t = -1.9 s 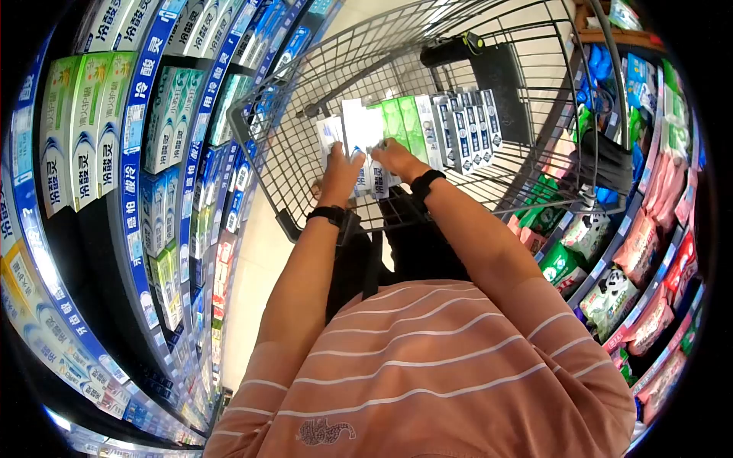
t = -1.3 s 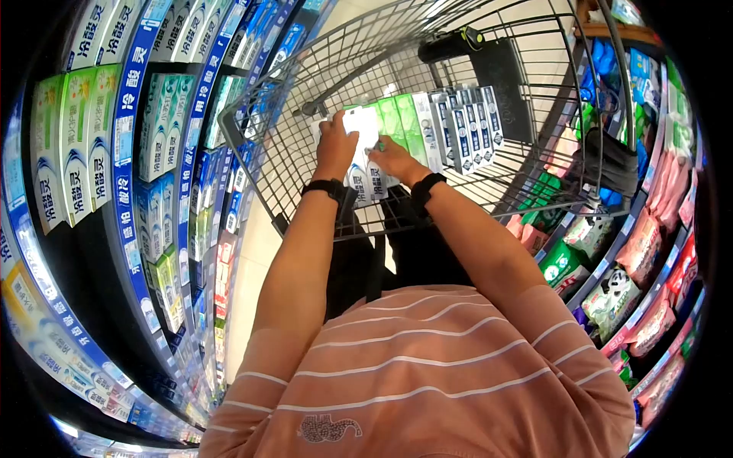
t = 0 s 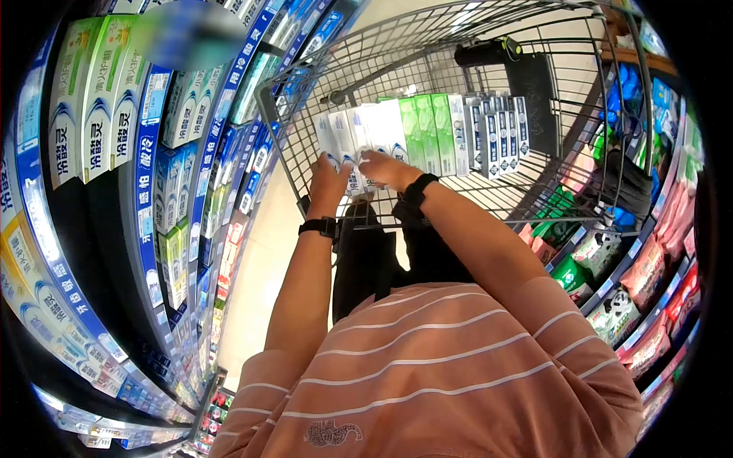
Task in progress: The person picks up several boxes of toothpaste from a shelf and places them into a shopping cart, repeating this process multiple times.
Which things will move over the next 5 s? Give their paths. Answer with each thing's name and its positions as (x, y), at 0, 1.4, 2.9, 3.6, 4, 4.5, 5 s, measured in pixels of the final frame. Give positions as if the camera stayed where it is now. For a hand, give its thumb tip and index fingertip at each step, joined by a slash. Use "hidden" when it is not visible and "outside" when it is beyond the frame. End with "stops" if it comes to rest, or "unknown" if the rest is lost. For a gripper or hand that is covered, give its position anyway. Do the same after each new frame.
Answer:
wire shopping cart: (447, 126) (497, 87) outside hidden hidden hidden hidden
white and blue toothpaste box: (346, 149) (408, 53) (408, 53) (408, 53) hidden hidden hidden
white and blue toothpaste box: (328, 143) (391, 62) (391, 62) (391, 62) hidden hidden hidden
left hand: (349, 166)/(325, 152) (337, 197)/(326, 177) (75, 173)/(67, 184) (56, 168)/(54, 169) (59, 168)/(56, 170) (50, 184)/(53, 179) (55, 229)/(67, 206)
right hand: (367, 177)/(361, 171) (512, 183)/(509, 168) (530, 70)/(530, 58) (500, 65)/(489, 43) (254, 78)/(196, 58) (214, 87)/(167, 81) (204, 93)/(171, 73)

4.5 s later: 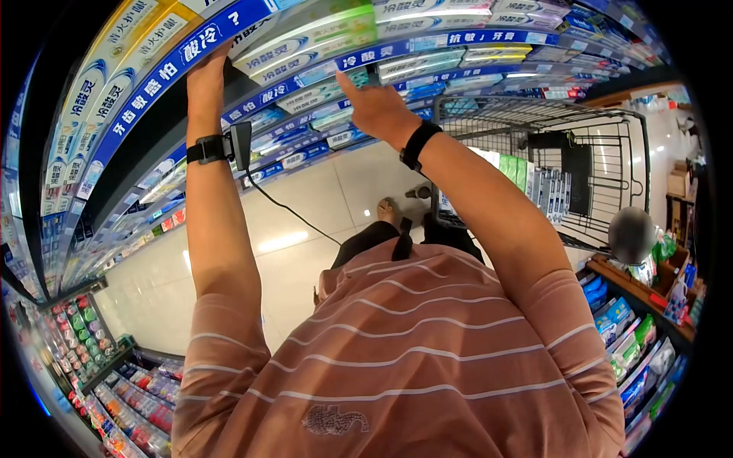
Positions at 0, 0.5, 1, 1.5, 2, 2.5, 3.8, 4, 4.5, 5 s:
green and white toothpaste box: hidden (224, 62) (300, 84) (344, 97) (347, 99) (343, 99) (300, 56) (324, 64) (394, 94) (411, 135)
left hand: (229, 34)/(219, 29) (188, 61)/(204, 58) (214, 108)/(241, 103) (252, 101)/(291, 110) (250, 94)/(293, 112) (244, 96)/(288, 119) (236, 99)/(229, 76) (262, 109)/(250, 79) (327, 128)/(315, 105) (215, 68)/(218, 62)
right hand: (361, 111)/(341, 74) (358, 110)/(349, 74) (394, 68)/(379, 57) (435, 62)/(409, 70) (436, 60)/(409, 82) (431, 60)/(404, 88) (389, 42)/(375, 38) (387, 43)/(367, 39) (408, 96)/(390, 86) (421, 139)/(395, 124)

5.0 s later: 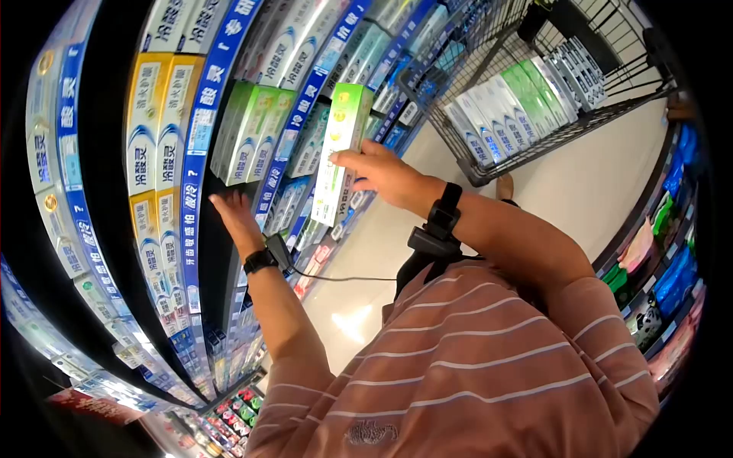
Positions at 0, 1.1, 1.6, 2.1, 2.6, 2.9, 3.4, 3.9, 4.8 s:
green and white toothpaste box: (340, 153) (242, 165) (229, 176) (240, 174) (247, 168) (249, 169) (247, 185) (251, 166) (251, 185)
stack of green and white toothpaste boxes: (250, 133) (251, 125) (238, 163) (244, 173) (248, 174) (257, 173) (248, 192) (258, 181) (248, 202)
left hand: (212, 199)/(220, 188) (224, 168)/(212, 157) (211, 183)/(211, 177) (213, 183)/(219, 175) (223, 184)/(220, 173) (236, 182)/(234, 174) (210, 200)/(224, 185) (214, 190)/(227, 183) (220, 207)/(241, 192)
right hand: (336, 156)/(332, 152) (244, 166)/(254, 157) (226, 168)/(235, 166) (223, 146)/(250, 145) (227, 141)/(250, 136) (227, 145)/(243, 137) (226, 159)/(247, 153) (234, 137)/(249, 146) (222, 195)/(254, 158)

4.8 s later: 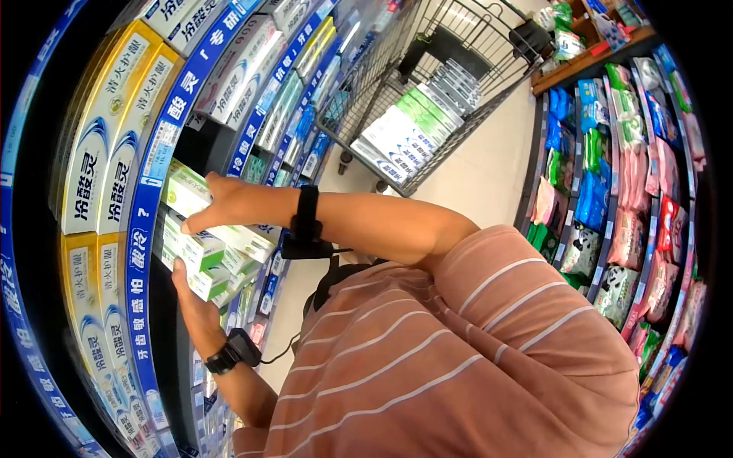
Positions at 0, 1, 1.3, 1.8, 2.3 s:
green and white toothpaste box: (223, 218) (470, 74) (468, 72) (446, 95) (449, 95)
stack of green and white toothpaste boxes: (206, 254) (436, 91) (441, 85) (429, 107) (432, 100)
left hand: (173, 265)/(191, 247) (441, 99)/(446, 99) (447, 88)/(448, 95) (444, 120)/(426, 125) (446, 106)/(430, 112)
right hand: (190, 234)/(211, 197) (459, 81)/(449, 83) (458, 76)/(451, 82) (449, 101)/(449, 104) (410, 75)/(417, 71)

